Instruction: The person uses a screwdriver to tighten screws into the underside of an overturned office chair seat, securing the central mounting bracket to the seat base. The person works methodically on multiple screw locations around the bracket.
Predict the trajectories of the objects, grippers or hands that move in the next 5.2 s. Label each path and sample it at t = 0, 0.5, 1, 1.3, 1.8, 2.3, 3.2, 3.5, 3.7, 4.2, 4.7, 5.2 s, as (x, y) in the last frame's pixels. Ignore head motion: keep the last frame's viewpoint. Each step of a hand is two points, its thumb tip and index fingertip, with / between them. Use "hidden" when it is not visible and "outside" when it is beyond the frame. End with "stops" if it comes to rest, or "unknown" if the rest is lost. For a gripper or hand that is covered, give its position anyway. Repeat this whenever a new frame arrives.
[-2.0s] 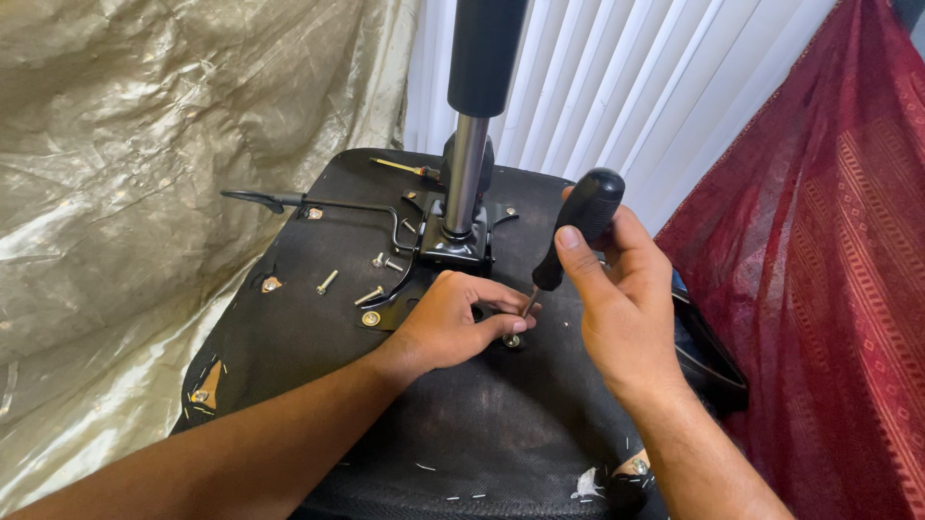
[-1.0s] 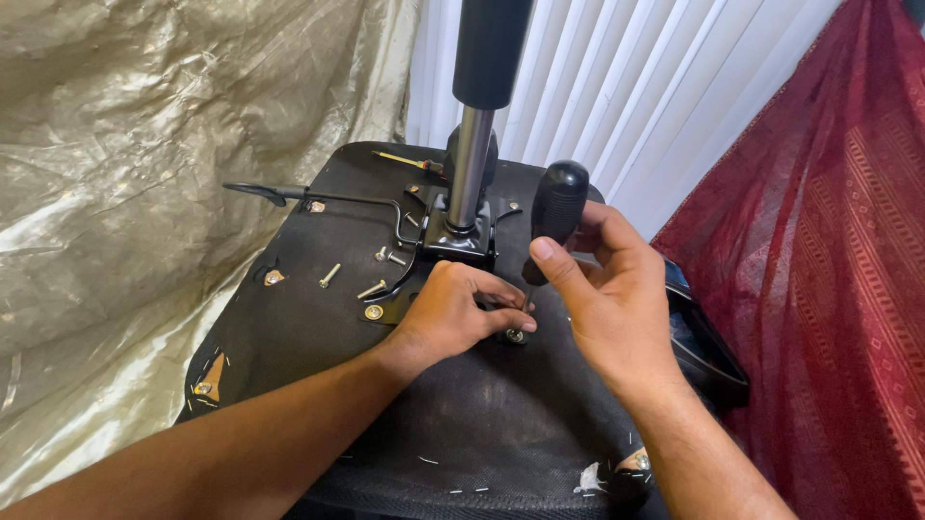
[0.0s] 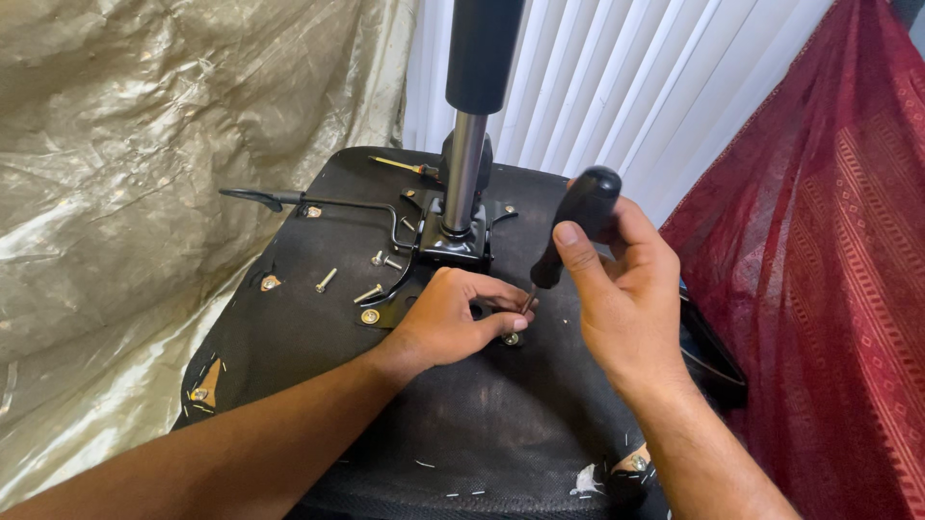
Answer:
right hand: (565, 231)/(568, 201) (583, 222)/(568, 199) (587, 225)/(565, 198) (594, 220)/(567, 195) (573, 225)/(577, 192) (587, 222)/(586, 186) (567, 227)/(577, 188) (549, 233)/(566, 183) (545, 239)/(562, 187) (576, 226)/(571, 185) (563, 232)/(585, 184) (593, 222)/(573, 186)

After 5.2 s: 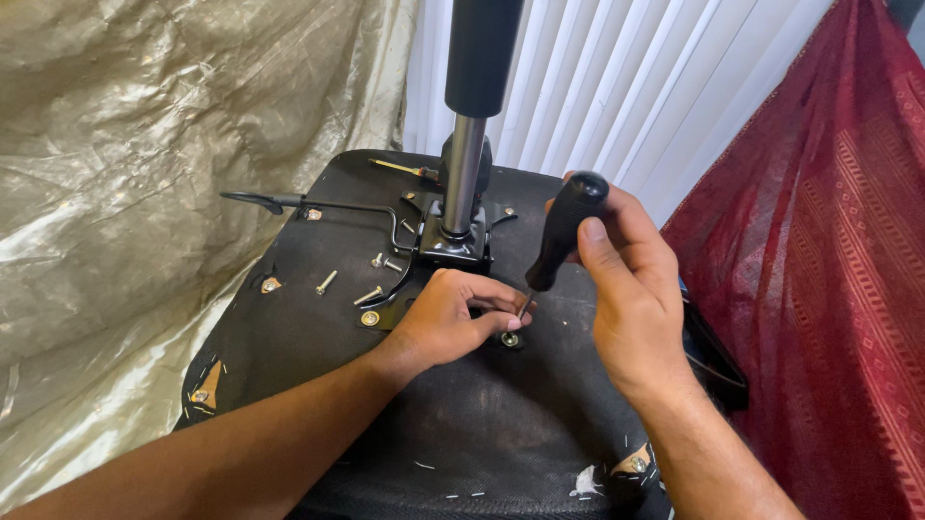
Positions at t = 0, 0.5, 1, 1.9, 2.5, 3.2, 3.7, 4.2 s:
black-handled screwdriver: (558, 246) (572, 256) (558, 245) (567, 241) (593, 245) (612, 259) (621, 273) (623, 299)
left hand: (514, 321)/(527, 305) (520, 327)/(526, 309) (516, 319)/(530, 306) (517, 311)/(522, 291) (498, 336)/(526, 316) (499, 338)/(520, 324) stops
right hand: (593, 224)/(572, 188) (552, 237)/(578, 179) (563, 235)/(574, 179) (566, 233)/(582, 193) (625, 216)/(623, 180) (654, 230)/(685, 179) (672, 242)/(702, 202) (687, 282)/(694, 249)

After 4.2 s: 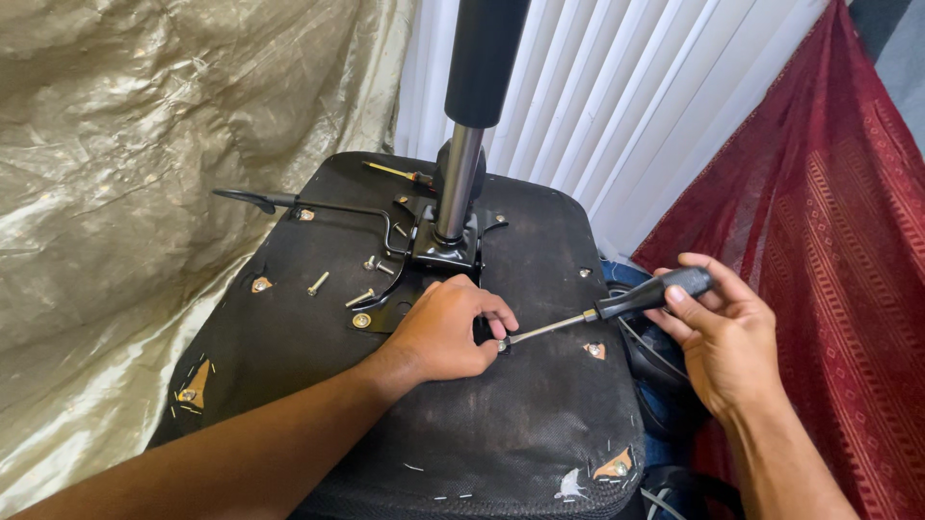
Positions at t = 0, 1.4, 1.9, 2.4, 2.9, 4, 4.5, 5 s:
left hand: (492, 342)/(509, 331) (495, 351)/(492, 341) stops
right hand: (677, 291)/(683, 259) (681, 284)/(680, 255) (678, 276)/(675, 243) (676, 270)/(675, 226) (673, 266)/(674, 225) (667, 265)/(677, 220) (667, 275)/(671, 233) (667, 285)/(673, 249)

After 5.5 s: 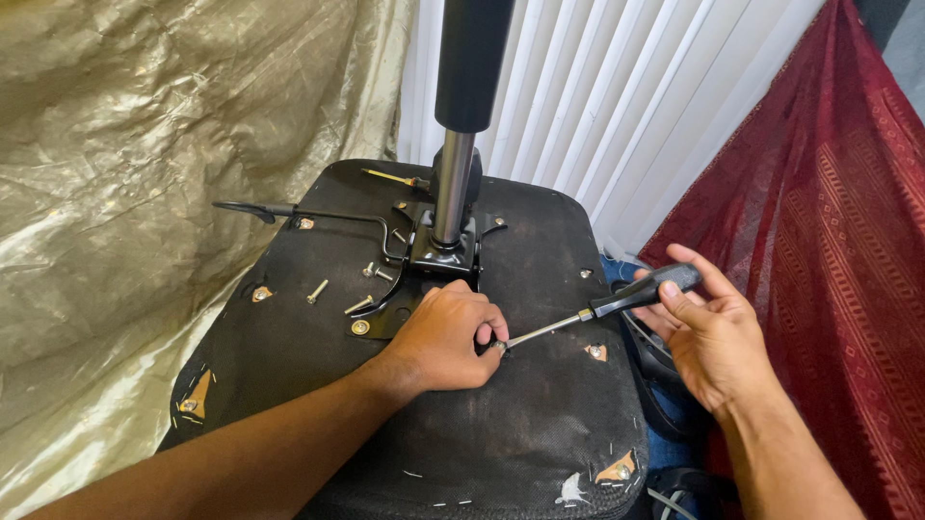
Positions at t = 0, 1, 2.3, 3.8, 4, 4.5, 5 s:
black-handled screwdriver: (608, 305) (607, 299) (634, 278) (366, 219) (360, 218) (353, 227) (338, 227)
silver screw with washer: (502, 347) (501, 351) (531, 377) (506, 386) (506, 386) (506, 386) hidden
left hand: (493, 352)/(495, 345) (499, 333)/(497, 332) (517, 385)/(532, 375) (358, 310)/(367, 302) (360, 314)/(369, 305) (357, 330)/(367, 310) (355, 323)/(365, 309)
right hand: (668, 287)/(670, 251) (668, 266)/(668, 254) (658, 234)/(673, 183) (361, 182)/(362, 112) (353, 187)/(350, 115) (343, 182)/(341, 122) (327, 177)/(322, 118)

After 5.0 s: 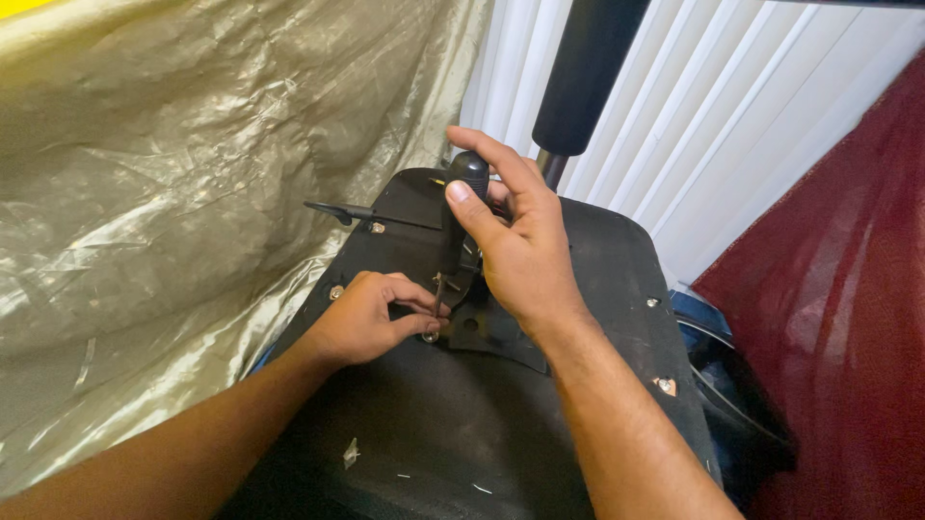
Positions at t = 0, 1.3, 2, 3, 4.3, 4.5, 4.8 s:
right hand: (450, 191)/(450, 136) (456, 178)/(427, 137) (445, 163)/(432, 131) (451, 180)/(460, 136) (452, 174)/(457, 131) (473, 162)/(457, 126) (459, 159)/(448, 127)

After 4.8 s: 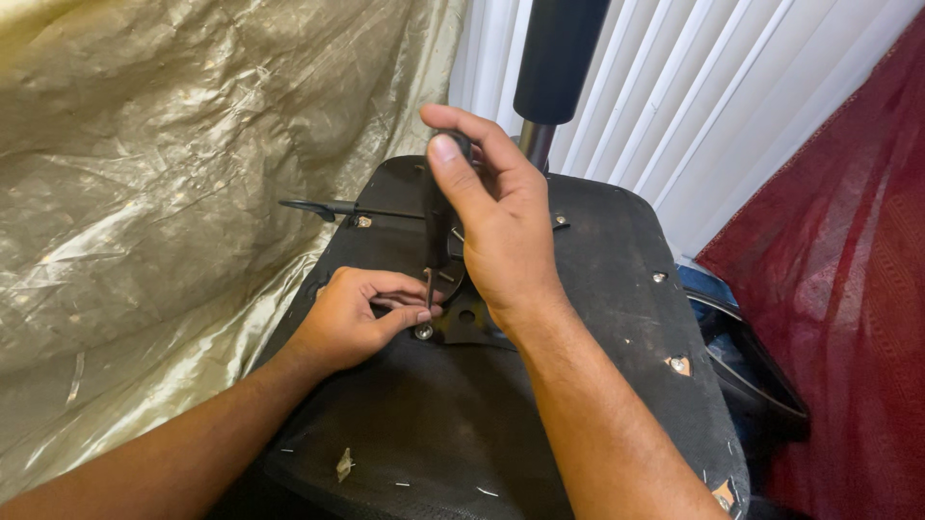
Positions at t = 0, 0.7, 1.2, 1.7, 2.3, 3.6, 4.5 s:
right hand: (436, 141)/(423, 108) (452, 137)/(435, 111) (472, 133)/(429, 117) (471, 133)/(440, 105) (484, 131)/(444, 114) (436, 140)/(420, 108) (463, 138)/(428, 109)

